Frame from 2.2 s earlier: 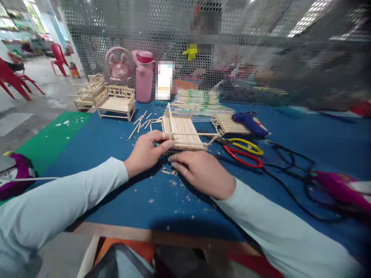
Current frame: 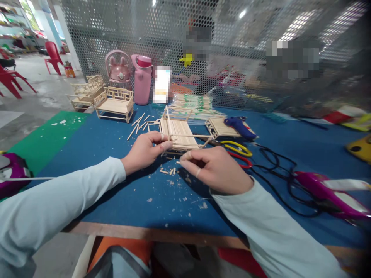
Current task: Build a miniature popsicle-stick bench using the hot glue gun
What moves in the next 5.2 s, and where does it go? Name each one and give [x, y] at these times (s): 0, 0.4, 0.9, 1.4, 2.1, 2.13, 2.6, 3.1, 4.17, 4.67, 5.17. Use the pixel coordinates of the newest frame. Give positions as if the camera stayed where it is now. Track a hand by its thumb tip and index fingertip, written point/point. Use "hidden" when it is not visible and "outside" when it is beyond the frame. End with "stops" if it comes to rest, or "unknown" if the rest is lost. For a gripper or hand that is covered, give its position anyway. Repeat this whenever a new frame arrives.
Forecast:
blue hot glue gun: [239, 127] [239, 127] [237, 123] [239, 122] [254, 114] [257, 112] [232, 118] [290, 114] hidden hidden [243, 121]
flat stick bench section: [222, 128] [222, 128] [222, 128] [222, 128] [231, 116] [229, 118] [217, 116] [212, 117] stops
left hand: [171, 143]/[170, 147] [170, 143]/[168, 149] [171, 143]/[168, 149] [171, 145]/[169, 149] [168, 150]/[168, 148] [169, 150]/[168, 147] [169, 151]/[169, 147] stops
right hand: [180, 160]/[179, 166] [190, 161]/[188, 165] [225, 129]/[233, 126] [236, 128]/[241, 119] [241, 124]/[266, 106] [242, 124]/[261, 108] [214, 129]/[238, 108] [269, 126]/[254, 129] unknown

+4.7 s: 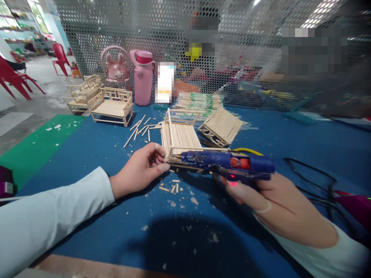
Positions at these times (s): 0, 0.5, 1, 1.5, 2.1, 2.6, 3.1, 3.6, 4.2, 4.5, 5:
blue hot glue gun: hidden [264, 127] [235, 135] stops
short wooden stick piece: hidden hidden hidden hidden hidden hidden hidden hidden [177, 161] [179, 171] [177, 170]
left hand: [169, 166]/[165, 159] [168, 166]/[165, 156] [169, 156]/[163, 139] [169, 152]/[164, 138] [166, 162]/[164, 148] [166, 163]/[165, 148] [168, 165]/[166, 150] [168, 165]/[167, 151] [168, 162]/[168, 152] [173, 170]/[169, 164] [174, 174]/[172, 181]

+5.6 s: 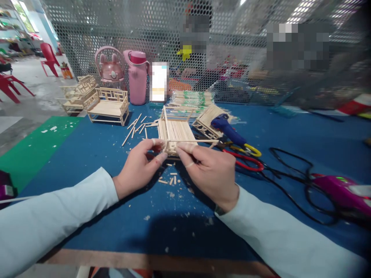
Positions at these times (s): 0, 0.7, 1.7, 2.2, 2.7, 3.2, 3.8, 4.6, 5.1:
left hand: [164, 154]/[165, 146] [165, 154]/[168, 149] [166, 154]/[166, 150] [167, 154]/[167, 150] [173, 156]/[169, 146] [172, 157]/[170, 148] [171, 151]/[174, 149] stops
right hand: [179, 149]/[175, 150] [177, 148]/[171, 148] [175, 148]/[168, 146] [173, 150]/[166, 146] [177, 147]/[172, 149] [180, 148]/[173, 151] [182, 150]/[174, 146] [180, 146]/[173, 152] [177, 151]/[172, 148]

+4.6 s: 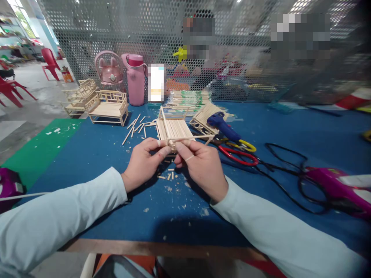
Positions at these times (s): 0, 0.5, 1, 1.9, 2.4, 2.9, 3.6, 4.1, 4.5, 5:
left hand: [168, 147]/[172, 147] [168, 148]/[172, 147] [166, 149]/[170, 149] [158, 147]/[159, 136] [149, 133]/[148, 142] [143, 133]/[140, 154] [148, 138]/[145, 148] [151, 140]/[150, 145] [155, 147]/[153, 143] [155, 147]/[155, 145]
right hand: [176, 143]/[170, 149] [174, 147]/[169, 145] [173, 144]/[168, 147] [176, 150]/[170, 140] [203, 148]/[216, 168] unknown

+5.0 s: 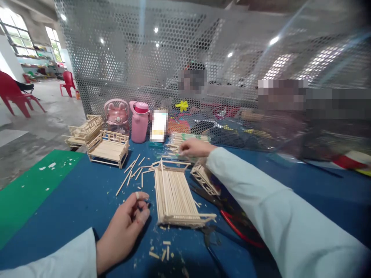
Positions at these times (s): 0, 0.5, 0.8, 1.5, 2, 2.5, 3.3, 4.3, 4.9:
blue hot glue gun: [222, 186] [222, 186] [222, 186] [221, 180] [243, 181] [272, 215] hidden hidden hidden
flat stick bench section: [204, 178] [204, 178] [204, 178] [208, 174] [225, 179] [253, 208] [255, 215] stops
clear plastic wrapper strip: hidden [204, 129] [237, 107] [207, 147] [195, 163] [195, 163] hidden [174, 156] [182, 149]
right hand: [179, 157]/[184, 154] [209, 114]/[212, 111] [274, 78]/[284, 76] [214, 186]/[233, 166] [230, 188]/[241, 167] [269, 222]/[289, 195] unknown

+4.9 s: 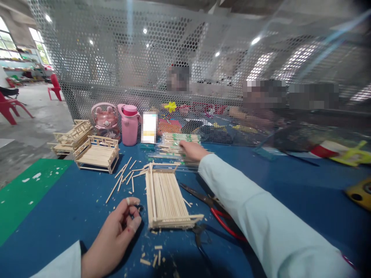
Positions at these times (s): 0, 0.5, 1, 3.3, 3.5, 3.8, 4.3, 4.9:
red and yellow scissors: [216, 210] [216, 210] [216, 210] outside outside outside [282, 277] [218, 170]
clear plastic wrapper strip: [172, 149] [179, 152] outside [202, 233] [222, 237] [234, 246] [209, 244] [209, 244]
left hand: [141, 215]/[141, 205] [120, 206]/[126, 209] outside [195, 269]/outside outside outside outside outside
right hand: [178, 153]/[179, 148] [213, 159]/[205, 160] outside outside outside outside outside/[250, 244] [208, 175]/[206, 165]

